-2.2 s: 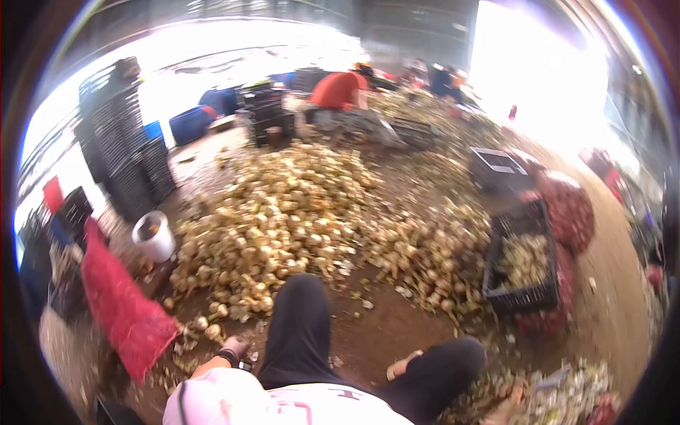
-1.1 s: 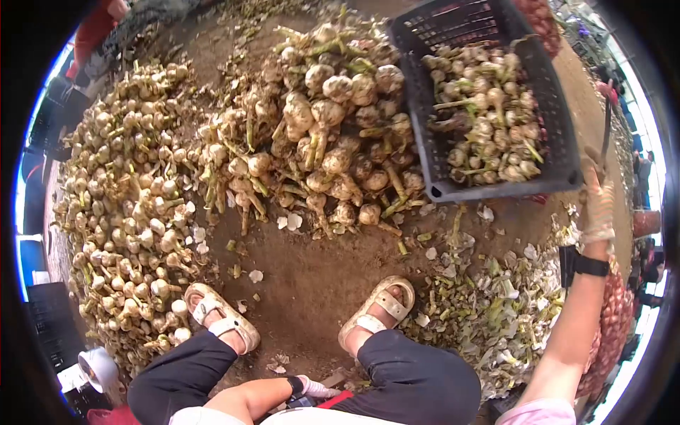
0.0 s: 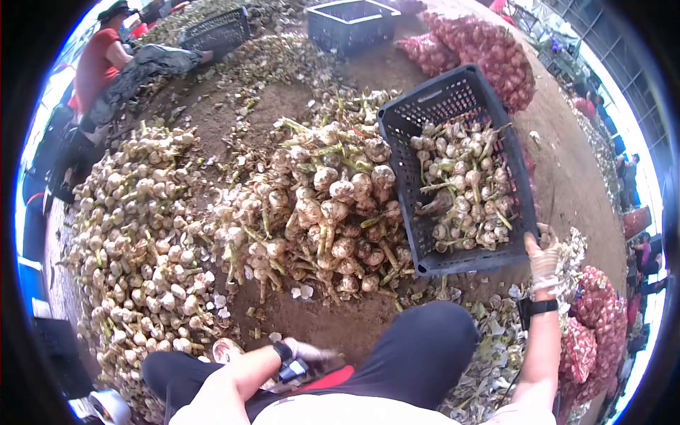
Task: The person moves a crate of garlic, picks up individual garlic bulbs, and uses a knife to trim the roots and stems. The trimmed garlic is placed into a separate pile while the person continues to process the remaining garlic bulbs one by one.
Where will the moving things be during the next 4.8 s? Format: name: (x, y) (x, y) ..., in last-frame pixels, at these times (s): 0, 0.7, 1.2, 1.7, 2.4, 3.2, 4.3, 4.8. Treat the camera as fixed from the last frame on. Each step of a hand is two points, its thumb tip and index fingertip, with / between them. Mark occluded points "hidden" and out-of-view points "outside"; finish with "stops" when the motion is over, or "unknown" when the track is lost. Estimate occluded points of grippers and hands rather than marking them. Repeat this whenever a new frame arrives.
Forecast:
black plastic crate of garlic: (459, 173) (473, 178) (474, 147) (466, 147) (463, 156) stops
curved knife with wooden handle: (539, 228) (552, 217) (545, 124) (539, 118) (570, 185) outside (409, 255) (327, 339)
garlic bulb: hidden hidden hidden hidden hidden hidden (261, 233) (309, 327)
left hand: (337, 354)/(333, 370) (423, 237)/(415, 240) (427, 160)/(425, 158) (415, 142)/(410, 148) (255, 299)/(263, 283) (209, 415)/(209, 391) (277, 264)/(273, 234) (326, 359)/(315, 314)
right hand: (527, 236)/(536, 226) (536, 225)/(543, 222) (534, 141)/(538, 141) (522, 126)/(527, 126) (563, 207)/(564, 200) outside/(536, 424) (375, 286)/(374, 281) (345, 351)/(347, 341)

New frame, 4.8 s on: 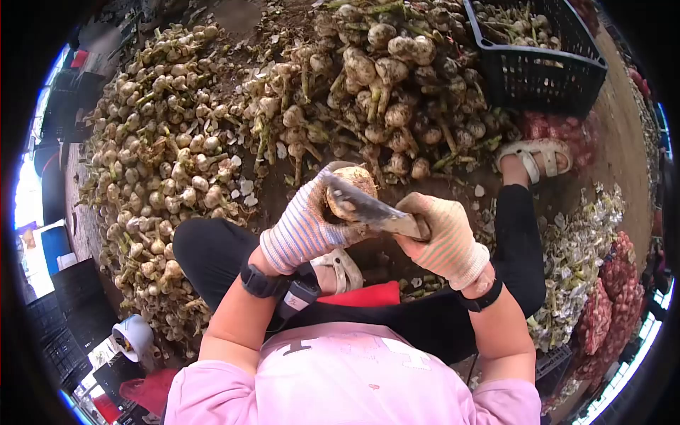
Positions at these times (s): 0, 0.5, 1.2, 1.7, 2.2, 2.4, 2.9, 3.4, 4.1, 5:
curved knife with wooden handle: (374, 209) (372, 279) (450, 258) (372, 218) (411, 180) (420, 178) (332, 233) (331, 276) (416, 208) (382, 209)
garlic bulb: (352, 189) (375, 258) (293, 330) (258, 297) hidden hidden hidden hidden hidden hidden
garlic bulb: hidden hidden hidden hidden hidden (292, 117) (307, 214) (333, 256) (189, 201) (107, 285)
left hand: (371, 236)/(362, 171) (386, 304)/(380, 234) (290, 358)/(297, 284) (213, 278)/(246, 263) (281, 116)/(281, 120) (304, 116)/(281, 116) (329, 258)/(318, 193) (352, 301)/(345, 236) (204, 228)/(192, 185) (108, 283)/(105, 280)
right hand: (396, 229)/(401, 215) (400, 276)/(398, 258) (416, 285)/(421, 283) (358, 241)/(361, 240) (369, 224)/(365, 227) (375, 221)/(373, 222) (357, 253)/(363, 236) (363, 285)/(361, 263) (405, 217)/(403, 216) (365, 215)/(372, 219)

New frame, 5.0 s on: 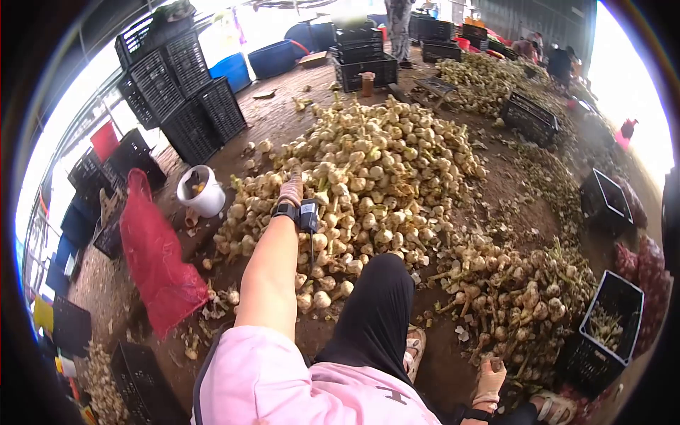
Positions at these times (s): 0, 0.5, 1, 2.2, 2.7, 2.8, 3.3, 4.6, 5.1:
garlic bulb: (294, 173) (282, 169) (391, 128) (429, 118) (442, 124) (442, 127) (509, 209) (524, 333) hidden
left hand: (300, 176)/(296, 169) (291, 162)/(288, 172) (387, 136)/(394, 130) (437, 122)/(427, 115) (453, 127)/(432, 118) (456, 132)/(433, 121) (517, 216)/(508, 217) (533, 303)/(539, 318) (380, 179)/(391, 185)
right hand: (486, 358)/(487, 362) (485, 362)/(485, 364) (486, 365)/(486, 370) (490, 359)/(490, 364) (492, 362)/(492, 366) (492, 361)/(491, 365) (498, 364)/(495, 367) (479, 361)/(478, 361) (498, 363)/(507, 360)

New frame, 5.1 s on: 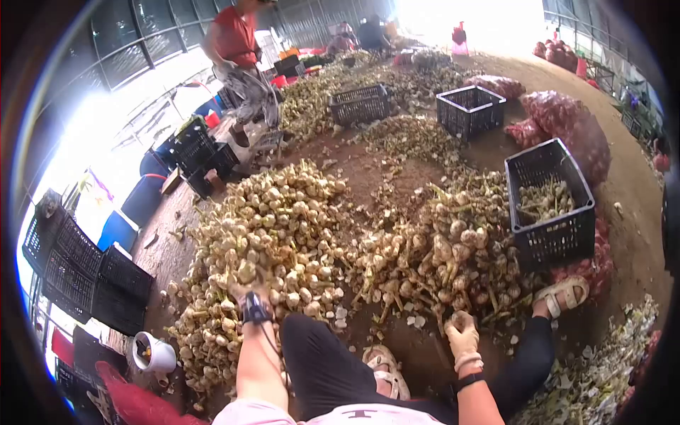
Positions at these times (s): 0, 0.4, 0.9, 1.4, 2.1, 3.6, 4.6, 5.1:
curved knife with wooden handle: (457, 319) (441, 354) (441, 354) (441, 354) (441, 354) (437, 358) (490, 286) (501, 295)
garlic bulb: hidden hidden hidden hidden hidden (391, 287) (402, 289) (426, 277)
left hand: (231, 273)/(244, 270) (223, 308)/(234, 307) (229, 335)/(238, 336) (234, 338)/(243, 339) (234, 336)/(241, 333) (407, 282)/(409, 289) (408, 294)/(407, 292) (435, 286)/(430, 276)
right hand: (449, 326)/(459, 316) (541, 294)/(560, 273) unknown

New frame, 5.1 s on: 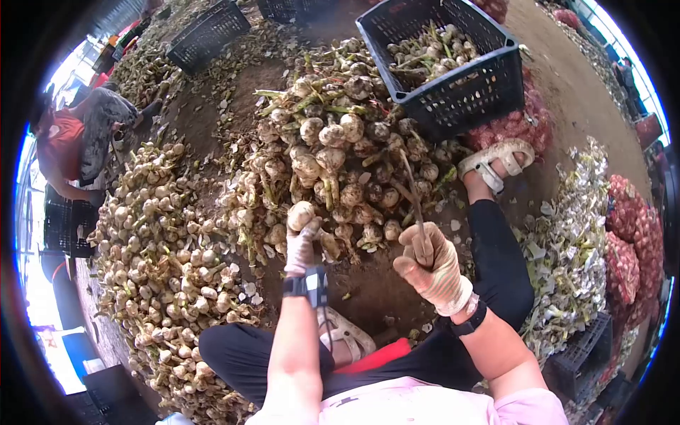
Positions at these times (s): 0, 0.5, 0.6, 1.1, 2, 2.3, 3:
curved knife with wooden handle: (415, 207) (333, 325) (329, 330) (363, 328) (369, 277) (374, 230) (329, 290)
garlic bulb: (302, 216) (324, 304) (328, 309) (341, 331) (219, 337) hidden hidden
garlic bulb: hidden (277, 237) (277, 237) (277, 237) (277, 237) (277, 237) (295, 273)
left hand: (318, 222)/(307, 209) (349, 330)/(323, 283) (354, 332)/(325, 287) (370, 358)/(347, 315) (185, 340)/(204, 336) (237, 256)/(225, 249) (308, 303)/(292, 251)
right hand: (401, 263)/(406, 244) (373, 314)/(376, 302) (369, 321)/(369, 306) (372, 296)/(372, 291) (353, 287)/(357, 285) (356, 279)/(361, 281) (360, 292)/(361, 283)

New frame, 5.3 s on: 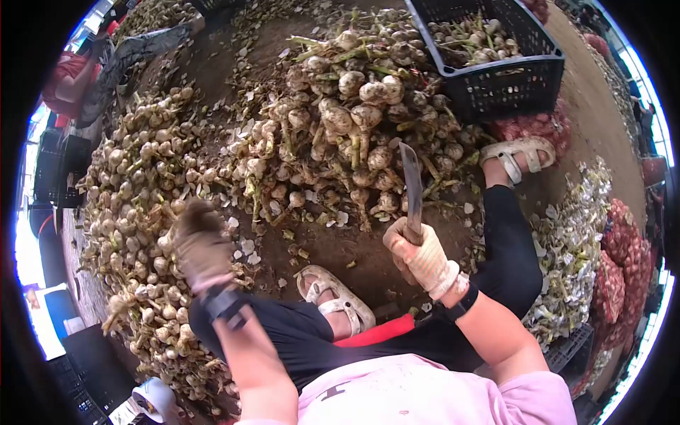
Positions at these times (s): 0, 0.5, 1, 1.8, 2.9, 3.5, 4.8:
curved knife with wooden handle: (412, 193) (407, 228) (362, 286) (410, 225) (395, 248) (403, 200) (357, 294)
garlic bulb: (296, 199) (323, 193) (370, 263) (358, 265) (295, 321) hidden hidden
garlic bulb: hidden hidden hidden hidden hidden (254, 169) (352, 259)
left hand: (191, 224)/(197, 207) (331, 206)/(312, 188) (387, 288)/(370, 244) (363, 286)/(349, 231) (217, 281)/(244, 259) (266, 188)/(241, 173) (367, 279)/(347, 235)
right hand: (390, 239)/(392, 243) (389, 239)/(392, 237) (395, 273)/(392, 260) (402, 238)/(410, 242) (380, 259)/(382, 257) (382, 241)/(384, 244) (400, 281)/(397, 266)

